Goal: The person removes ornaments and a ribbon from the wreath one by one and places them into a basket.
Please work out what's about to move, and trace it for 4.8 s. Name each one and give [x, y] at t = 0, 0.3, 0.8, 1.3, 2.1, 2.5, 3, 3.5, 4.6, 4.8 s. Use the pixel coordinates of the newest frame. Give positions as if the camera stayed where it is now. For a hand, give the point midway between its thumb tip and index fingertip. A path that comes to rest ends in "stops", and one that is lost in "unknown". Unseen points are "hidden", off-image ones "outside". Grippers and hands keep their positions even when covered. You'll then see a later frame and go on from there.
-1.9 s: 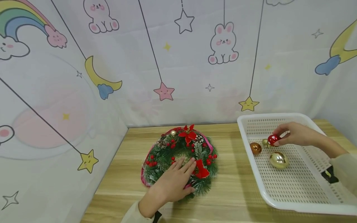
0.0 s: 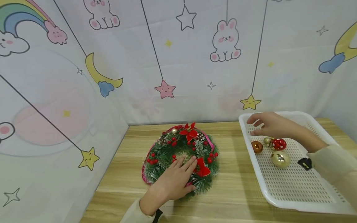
small gold bauble: [175, 131] [175, 131] [175, 131] [175, 131] [175, 131] [175, 132] [176, 132] [176, 129] [176, 138] [176, 141]
right hand: [244, 129] [227, 128] [203, 126] [187, 127] [172, 127] [171, 129] [172, 133] [172, 131] [172, 140] [172, 142]

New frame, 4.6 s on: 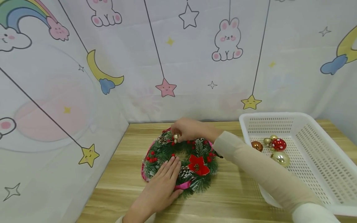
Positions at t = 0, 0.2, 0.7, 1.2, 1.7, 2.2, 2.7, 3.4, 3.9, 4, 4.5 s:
small gold bauble: [176, 137] [176, 139] [182, 141] [191, 135] [206, 129] [231, 125] [254, 127] [280, 139] [289, 149] [289, 151] [292, 156]
right hand: [172, 139] [172, 141] [177, 143] [187, 140] [201, 133] [225, 127] [250, 129] [274, 140] [281, 149] [282, 151] [285, 157]

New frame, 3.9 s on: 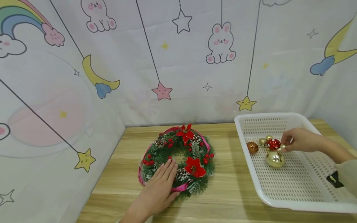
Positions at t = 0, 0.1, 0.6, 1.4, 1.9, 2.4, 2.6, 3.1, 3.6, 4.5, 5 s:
small gold bauble: [283, 149] [283, 150] [286, 156] stops
pink ribbon: [139, 172] [139, 172] [139, 172] [139, 172] [139, 172] [139, 172] [139, 172] [139, 172] [141, 168] [147, 139] [152, 138]
right hand: [276, 149] [276, 151] [280, 156] [259, 137] [226, 131] [204, 123] [198, 122] [192, 126] [191, 129] [192, 122] [188, 123]

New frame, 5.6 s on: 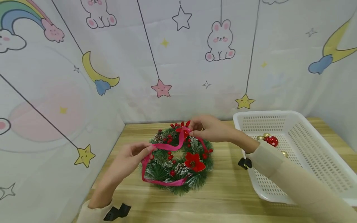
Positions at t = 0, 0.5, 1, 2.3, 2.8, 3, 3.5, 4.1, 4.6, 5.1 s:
pink ribbon: [162, 147] [176, 145] [187, 146] [284, 88] [311, 82] [316, 86] [299, 111] [272, 143] [270, 172] hidden
left hand: [152, 148] [177, 131] [186, 120] [181, 171] [178, 172] [179, 172] [176, 169] stops
right hand: [188, 135] [184, 155] [191, 159] [281, 85] [317, 68] [320, 70] [297, 101] [268, 133] [265, 161] unknown

